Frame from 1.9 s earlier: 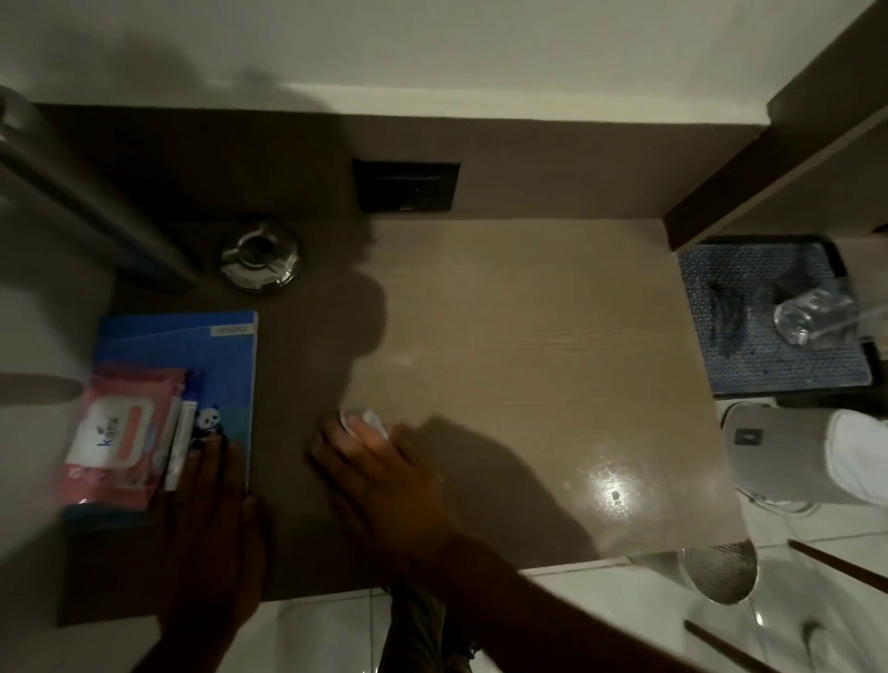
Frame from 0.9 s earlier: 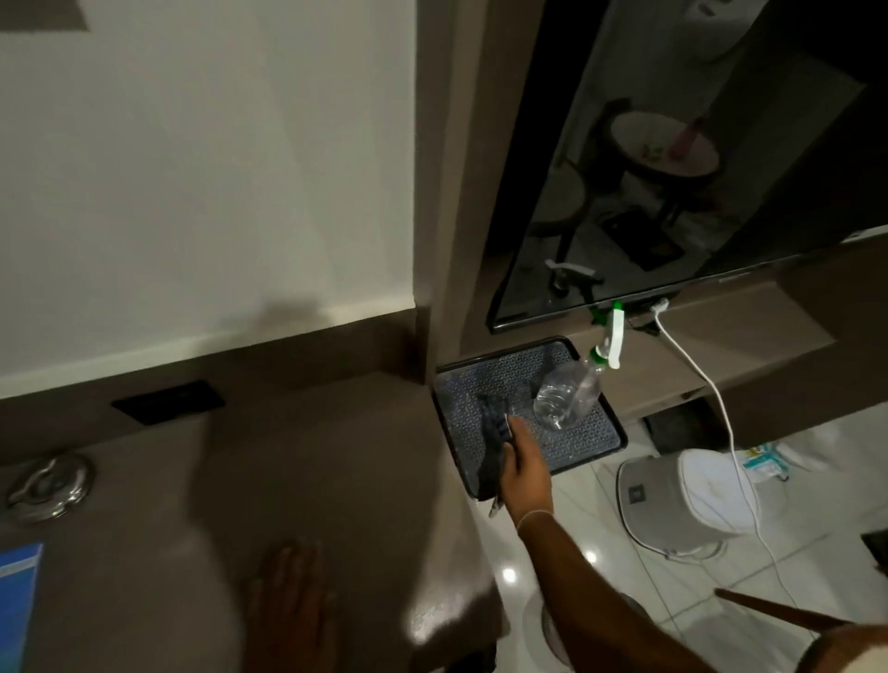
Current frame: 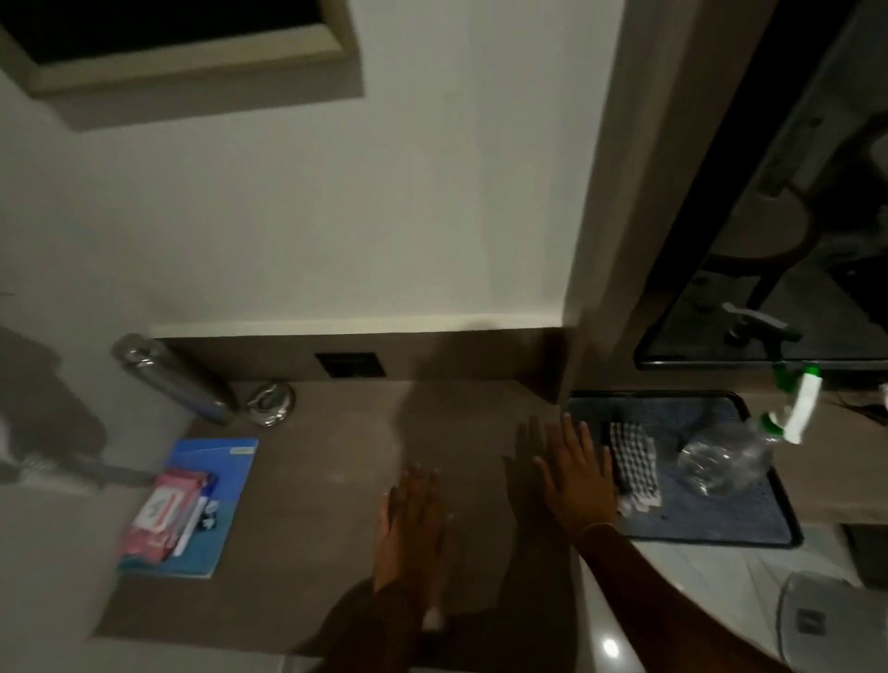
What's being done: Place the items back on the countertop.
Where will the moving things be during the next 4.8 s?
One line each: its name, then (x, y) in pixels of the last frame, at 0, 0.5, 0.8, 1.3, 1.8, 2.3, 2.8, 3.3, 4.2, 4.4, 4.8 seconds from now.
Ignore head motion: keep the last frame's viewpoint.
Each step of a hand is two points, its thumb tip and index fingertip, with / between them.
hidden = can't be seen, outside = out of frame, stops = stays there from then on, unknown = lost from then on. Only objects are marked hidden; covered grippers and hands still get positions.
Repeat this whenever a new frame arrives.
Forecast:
pink wet wipes pack: (164, 513) (164, 513) (164, 513) (164, 513) (164, 513) (164, 513) (176, 501) (178, 502) (203, 499) (204, 491) (227, 513)
left hand: (445, 529)/(438, 491) (296, 516)/(281, 476) (228, 513)/(213, 480) (264, 518)/(255, 472) (238, 522)/(224, 482) (188, 521)/(145, 493) (195, 522)/(148, 486) (196, 528)/(151, 483) (220, 523)/(168, 468) (220, 522)/(174, 460) (173, 510)/(149, 490)
right hand: (535, 459)/(551, 423) (393, 481)/(410, 437) (327, 500)/(349, 455) (321, 504)/(345, 459) (343, 513)/(367, 467) (337, 549)/(357, 501) (304, 536)/(322, 489) (297, 512)/(315, 470) (189, 496)/(191, 507) (180, 489)/(184, 498) (216, 495)/(219, 503)

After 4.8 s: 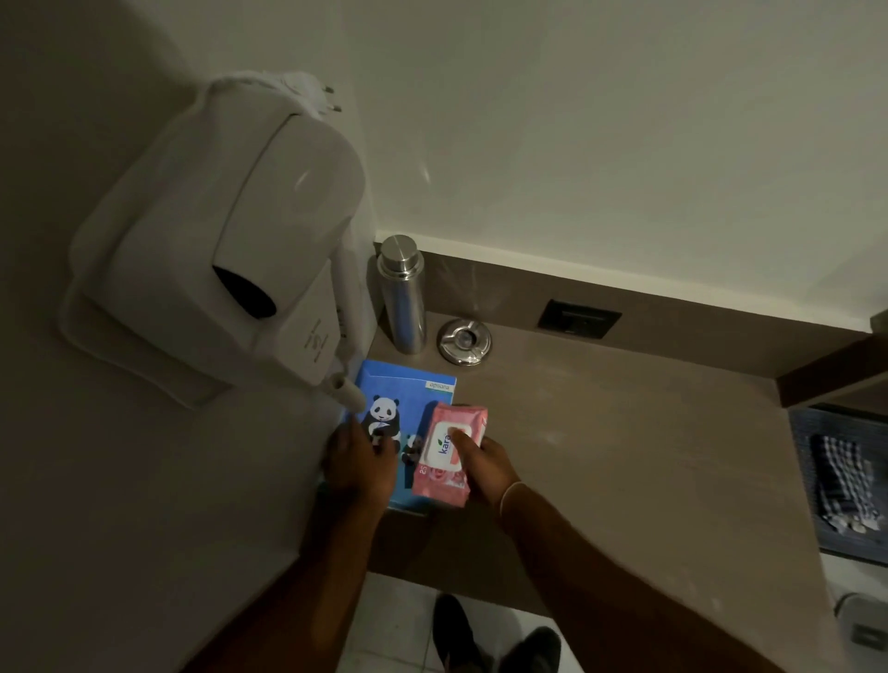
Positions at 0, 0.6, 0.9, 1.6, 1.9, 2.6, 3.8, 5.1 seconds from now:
pink wet wipes pack: (451, 454) (482, 470) (542, 465) (680, 485) (683, 471) (574, 516) (558, 505) (558, 505)
blue panda notebook: (393, 432) (422, 447) (436, 451) (598, 415) (595, 401) stops
round steel ashtray: (465, 341) (465, 341) (465, 341) (465, 341) (465, 341) (465, 341) (468, 339) (747, 407)
left hand: (392, 439)/(358, 411) (425, 482)/(375, 437) (407, 477)/(394, 455) (586, 433)/(567, 423) (580, 413)/(554, 402) (626, 507)/(617, 495) (493, 373)/(477, 336) (623, 454)/(614, 407)
right hand: (456, 434)/(449, 442) (491, 452)/(484, 458) (556, 448)/(545, 451) (715, 470)/(697, 476) (719, 453)/(705, 457) (681, 420)/(674, 430) (674, 464)/(681, 450) (762, 409)/(773, 415)

